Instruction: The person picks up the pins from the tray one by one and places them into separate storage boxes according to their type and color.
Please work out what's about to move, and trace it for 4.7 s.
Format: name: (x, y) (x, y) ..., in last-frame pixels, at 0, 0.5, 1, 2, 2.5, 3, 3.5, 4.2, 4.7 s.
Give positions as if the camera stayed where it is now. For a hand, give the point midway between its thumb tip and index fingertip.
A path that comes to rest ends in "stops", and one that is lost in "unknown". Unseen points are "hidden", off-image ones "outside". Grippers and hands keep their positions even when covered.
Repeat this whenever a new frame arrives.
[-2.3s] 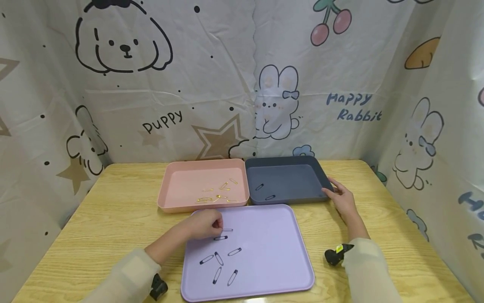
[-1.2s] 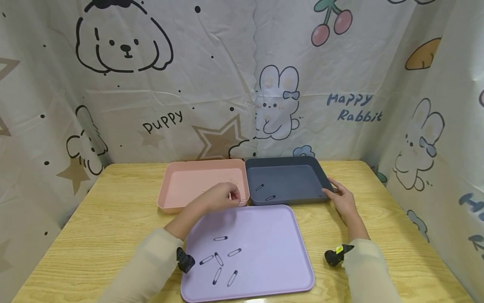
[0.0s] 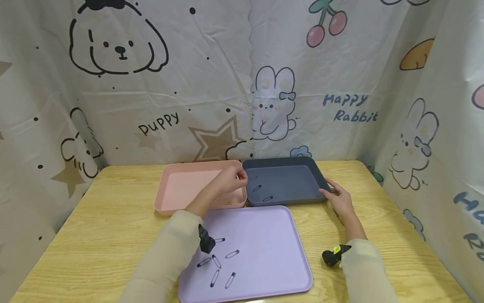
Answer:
black safety pin: (252, 178) (260, 174) (266, 174) (269, 180) (266, 191) stops
left hand: (246, 181) (254, 175) (261, 176) (263, 181) (263, 181) (262, 180) (256, 185) (238, 198) (221, 217)

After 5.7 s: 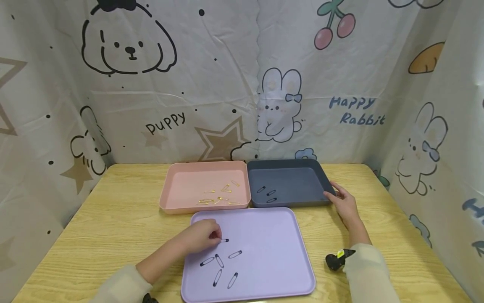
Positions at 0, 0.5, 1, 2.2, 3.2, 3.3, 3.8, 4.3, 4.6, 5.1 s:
black safety pin: (222, 241) (225, 240) (238, 216) (266, 177) (269, 179) (269, 180) (269, 181) (267, 190) stops
left hand: (220, 238) (220, 236) (233, 213) (261, 179) (265, 182) (265, 182) (266, 181) (266, 178) (264, 179) (254, 186)

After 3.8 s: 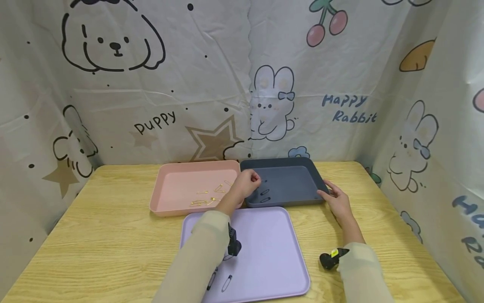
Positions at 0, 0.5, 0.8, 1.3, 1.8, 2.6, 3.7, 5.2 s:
black safety pin: (200, 264) (200, 264) (200, 264) (200, 264) (200, 264) (200, 264) (198, 258) (205, 240)
left hand: (260, 181) (259, 178) (257, 179) (247, 186) (237, 193) (218, 224) (194, 257) (199, 238)

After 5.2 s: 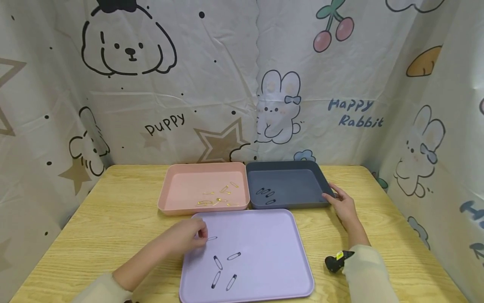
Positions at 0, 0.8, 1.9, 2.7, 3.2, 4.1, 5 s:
black safety pin: (211, 239) (233, 208) (254, 178) (259, 174) (260, 174) (261, 179) (256, 187)
left hand: (205, 237) (227, 208) (248, 180) (254, 174) (255, 175) (257, 179) (248, 179)

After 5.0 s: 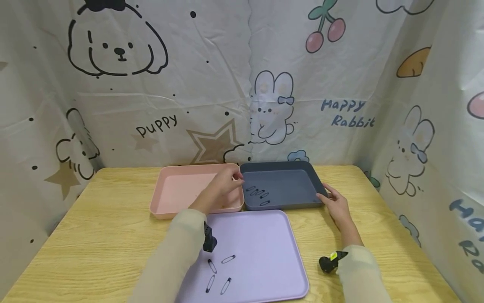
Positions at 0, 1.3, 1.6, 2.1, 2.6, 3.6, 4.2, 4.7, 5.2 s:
black safety pin: (228, 258) (228, 258) (228, 258) (228, 258) (229, 257) (233, 254) (256, 217) (270, 197) (276, 188)
left hand: (242, 180) (223, 216) (220, 230) (219, 251) (224, 256) (224, 253) (246, 217) (261, 197) (267, 190)

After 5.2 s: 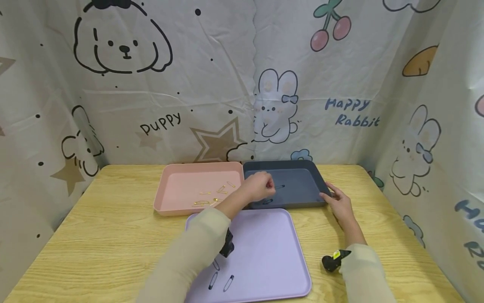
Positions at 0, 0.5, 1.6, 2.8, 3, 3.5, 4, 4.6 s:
left hand: (270, 189) (275, 187) (278, 182) (259, 189) (254, 192) (240, 202) (226, 211) (213, 237)

